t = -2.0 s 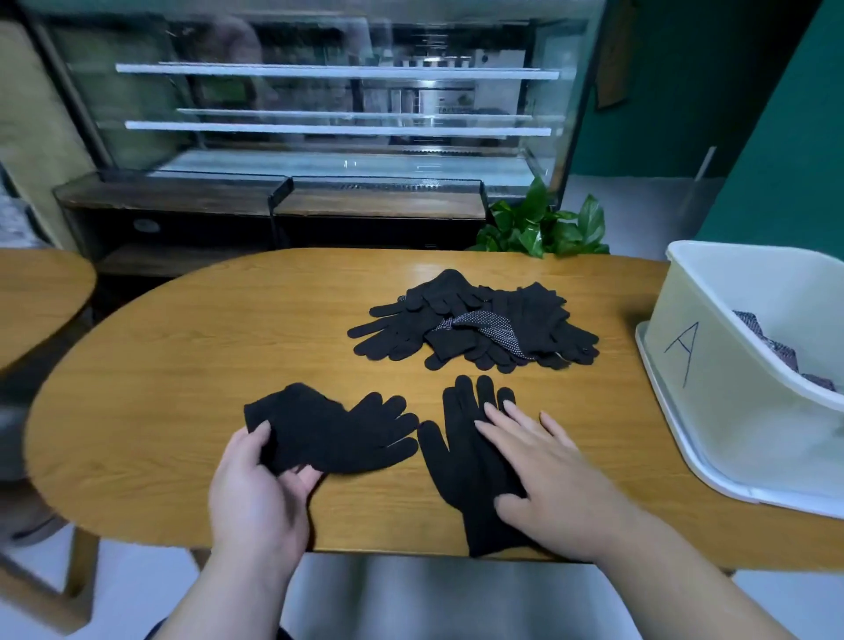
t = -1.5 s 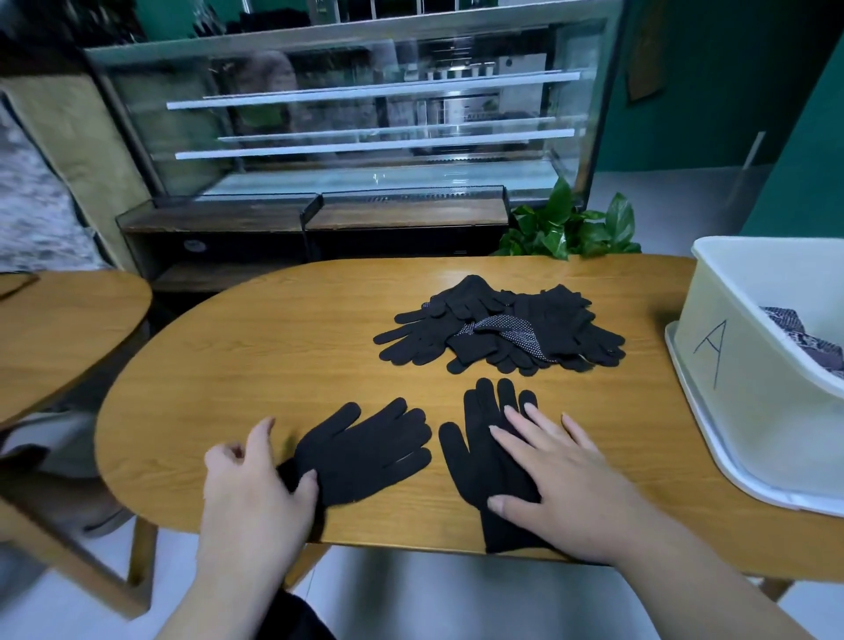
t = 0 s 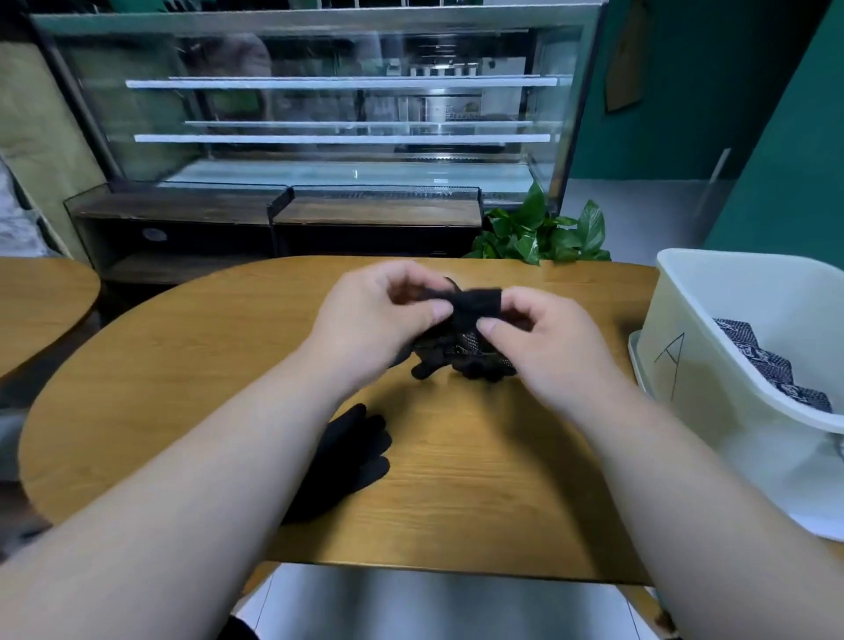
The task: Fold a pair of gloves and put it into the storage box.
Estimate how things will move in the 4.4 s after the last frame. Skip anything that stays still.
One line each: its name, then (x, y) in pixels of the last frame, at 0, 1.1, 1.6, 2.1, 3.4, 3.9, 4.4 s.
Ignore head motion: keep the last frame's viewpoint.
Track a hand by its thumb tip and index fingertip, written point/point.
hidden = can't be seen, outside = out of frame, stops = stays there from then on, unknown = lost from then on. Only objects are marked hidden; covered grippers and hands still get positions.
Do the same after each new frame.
black knit glove with dotted palm: (464, 327) (474, 460) stops
black glove with dotted palm and logo: hidden (400, 332) (402, 330) (338, 318) (517, 432) (535, 391) (457, 305)
small bunch of black gloves: (435, 314) (435, 314) (434, 315) (363, 319) (364, 349) stops
left hand: (447, 308)/(450, 293) (383, 354)/(376, 340) (375, 306)/(376, 323) (287, 251)/(300, 270) (445, 359)/(466, 405) (425, 442)/(435, 446) (429, 465)/(431, 477)
right hand: (481, 321)/(470, 322) (508, 419)/(500, 429) (507, 418)/(500, 429) (508, 424)/(500, 434) (558, 401)/(547, 391) (540, 340)/(552, 352) (462, 259)/(469, 275)

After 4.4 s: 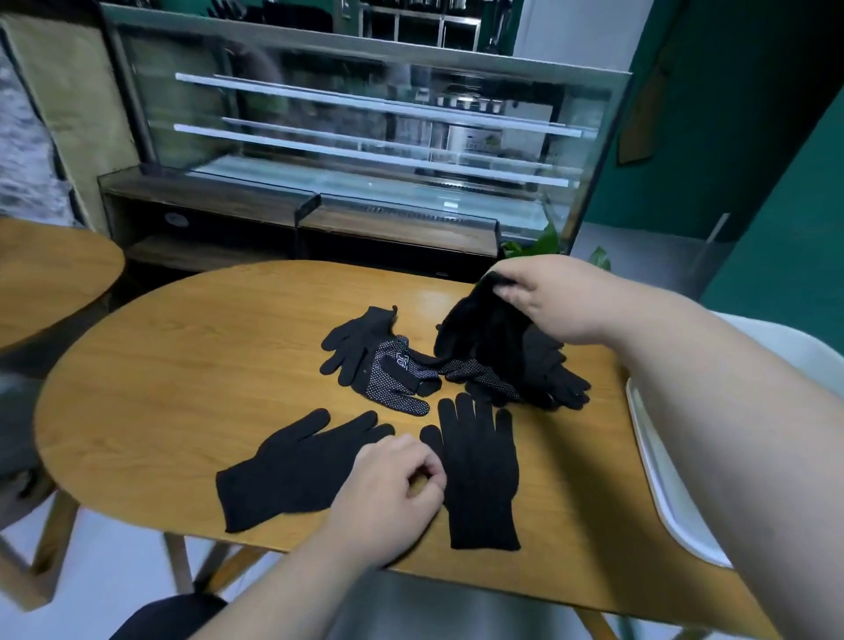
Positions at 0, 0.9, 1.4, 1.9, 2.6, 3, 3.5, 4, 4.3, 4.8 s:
black knit glove with dotted palm: (476, 470) (476, 470) (476, 470) (477, 548) (473, 546) (475, 551) (499, 527) (513, 535) (529, 557) (521, 520)
black glove with dotted palm and logo: (485, 330) (468, 453) (478, 469) (480, 475) (478, 477) (476, 483) (498, 553) (516, 556) (536, 567) (528, 532)
left hand: (440, 476)/(441, 488) (435, 476)/(440, 472) (461, 530)/(463, 482) (465, 541)/(469, 498) (470, 575)/(474, 547) (456, 605)/(473, 557) (480, 499)/(482, 493) (532, 456)/(465, 512) (517, 555)/(529, 534) (458, 535)/(512, 486)
right hand: (495, 289)/(499, 304) (480, 519)/(471, 504) (506, 534)/(498, 520) (509, 546)/(494, 542) (489, 551)/(473, 531) (498, 567)/(494, 554) (531, 533)/(501, 521) (567, 451)/(567, 480) (591, 414)/(595, 454) (594, 383)/(577, 365)

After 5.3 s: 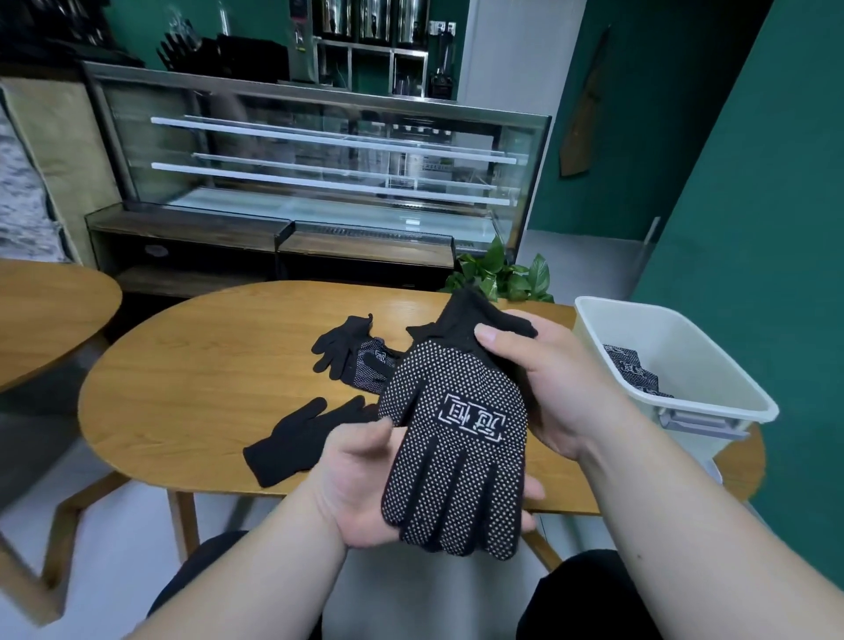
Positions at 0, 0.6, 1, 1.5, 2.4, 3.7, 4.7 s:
black knit glove with dotted palm: (459, 429) (471, 410) (464, 405) (463, 411) (465, 426) (462, 355) (460, 336)
black glove with dotted palm and logo: (460, 426) (476, 410) (471, 406) (467, 412) (466, 429) (462, 355) (460, 336)
left hand: (426, 424)/(497, 432) (514, 483)/(498, 499) (510, 473)/(508, 482) (446, 448)/(460, 459) (438, 346)/(458, 357) (454, 330)/(457, 334) (451, 318)/(458, 316)
right hand: (476, 335)/(465, 330) (496, 321)/(487, 340) (484, 316)/(473, 333) (492, 318)/(480, 332) (483, 336)/(463, 357) (475, 331)/(478, 329) (474, 316)/(475, 316)

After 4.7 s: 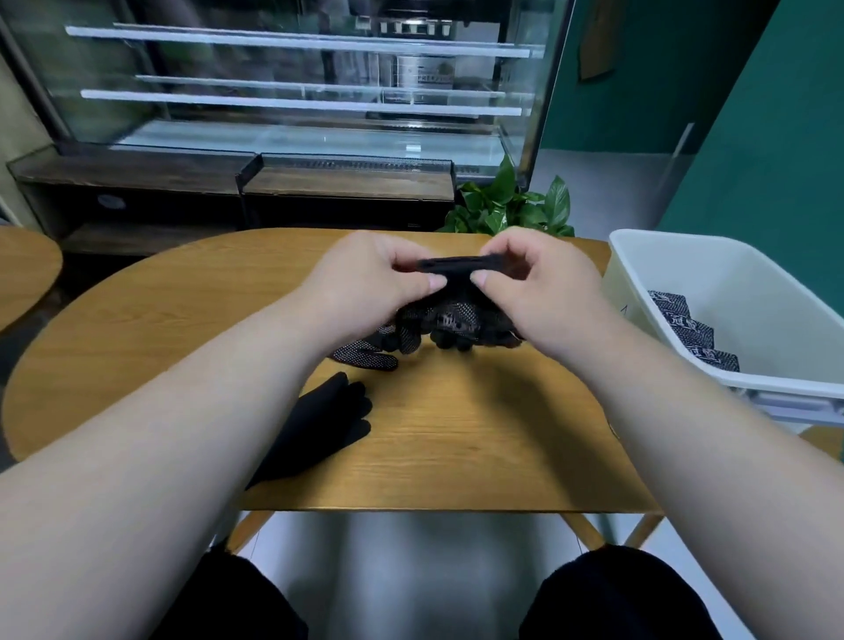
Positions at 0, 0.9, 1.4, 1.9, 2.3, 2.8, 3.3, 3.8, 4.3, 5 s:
black knit glove with dotted palm: (456, 303) (458, 440) (448, 434) (450, 436) (448, 436) (445, 434) (448, 430) (448, 432) (448, 432) (457, 439)
black glove with dotted palm and logo: (456, 303) (459, 430) (445, 427) (449, 428) (446, 429) (443, 427) (450, 421) (451, 425) (448, 425) (457, 433)
left hand: (444, 278)/(452, 276) (447, 443)/(458, 427) (408, 406)/(428, 389) (413, 403)/(405, 385) (420, 406)/(407, 400) (424, 400)/(419, 365) (437, 416)/(444, 381) (427, 424)/(449, 407) (429, 425)/(440, 408) (431, 369)/(426, 358)
right hand: (475, 273)/(478, 274) (483, 434)/(476, 426) (461, 420)/(442, 395) (467, 401)/(449, 370) (456, 408)/(447, 376) (449, 408)/(446, 377) (427, 428)/(444, 377) (469, 431)/(441, 380) (447, 420)/(448, 373) (475, 361)/(482, 361)

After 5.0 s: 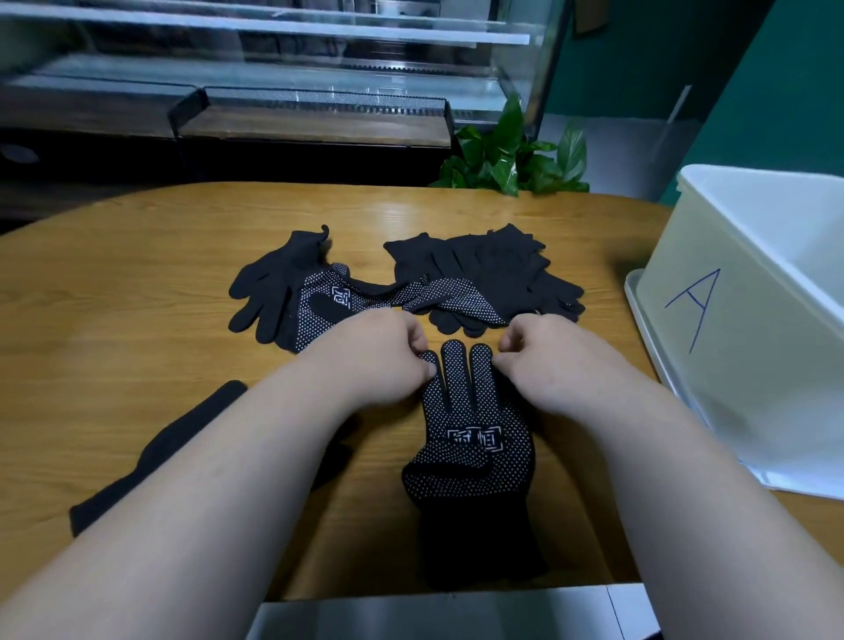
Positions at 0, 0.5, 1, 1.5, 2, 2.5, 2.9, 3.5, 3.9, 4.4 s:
black knit glove with dotted palm: (472, 462) (472, 462) (472, 461) (472, 461) (472, 458) (477, 466) (484, 506) (484, 516) (477, 504) (475, 507)
black glove with dotted palm and logo: (472, 453) (472, 452) (472, 452) (472, 452) (472, 450) (477, 455) (484, 493) (484, 508) (477, 498) (475, 500)
left hand: (434, 364)/(426, 348) (444, 373)/(431, 355) (464, 359)/(434, 348) (464, 364)/(459, 336) (461, 357)/(458, 342) (469, 381)/(472, 372) (454, 493)/(480, 478) (431, 511)/(456, 499) (423, 461)/(439, 426) (437, 486)/(448, 447)
right hand: (494, 350)/(502, 351) (507, 352)/(498, 351) (470, 367)/(490, 356) (477, 371)/(490, 354) (473, 361)/(490, 352) (501, 397)/(524, 384) (503, 495)/(513, 472) (538, 529)/(511, 507) (534, 466)/(526, 439) (516, 495)/(512, 461)

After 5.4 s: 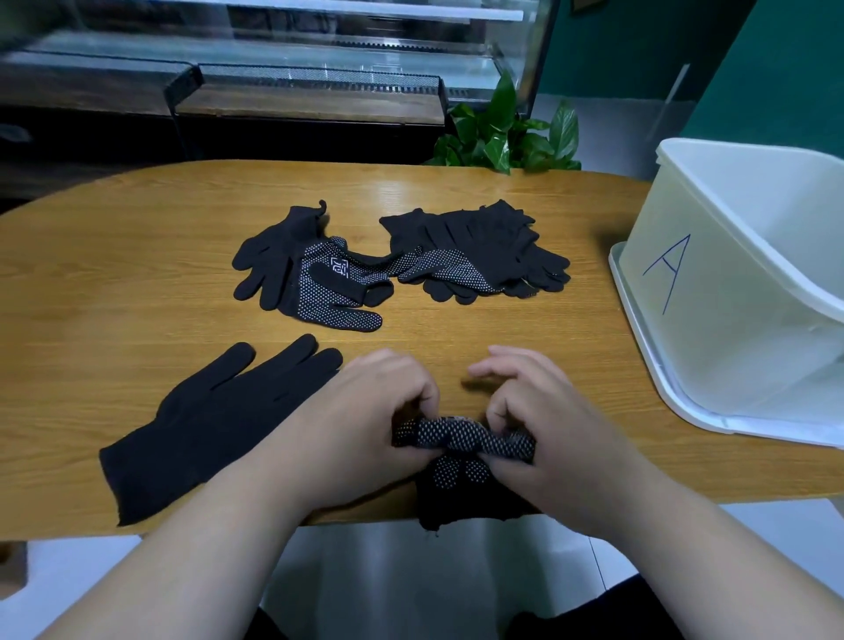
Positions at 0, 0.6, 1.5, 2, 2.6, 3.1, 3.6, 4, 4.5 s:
black knit glove with dotted palm: (466, 465) (462, 476) (449, 446) (451, 444) (444, 440) (480, 477) (509, 481) (513, 490) (512, 500)
black glove with dotted palm and logo: (466, 457) (462, 472) (449, 443) (451, 442) (446, 439) (480, 475) (509, 480) (513, 488) (512, 499)
left hand: (447, 455)/(429, 420) (446, 521)/(449, 451) (434, 468)/(433, 435) (430, 464)/(432, 433) (438, 471)/(446, 420) (440, 402)/(448, 405) (460, 443)/(445, 452) (467, 449)/(450, 453) (464, 469)/(454, 463)
right hand: (480, 456)/(507, 435) (513, 473)/(488, 466) (462, 461)/(462, 449) (488, 483)/(471, 460) (499, 438)/(478, 422) (494, 431)/(439, 451) (525, 457)/(521, 448) (519, 465)/(538, 456) (523, 476)/(537, 457)

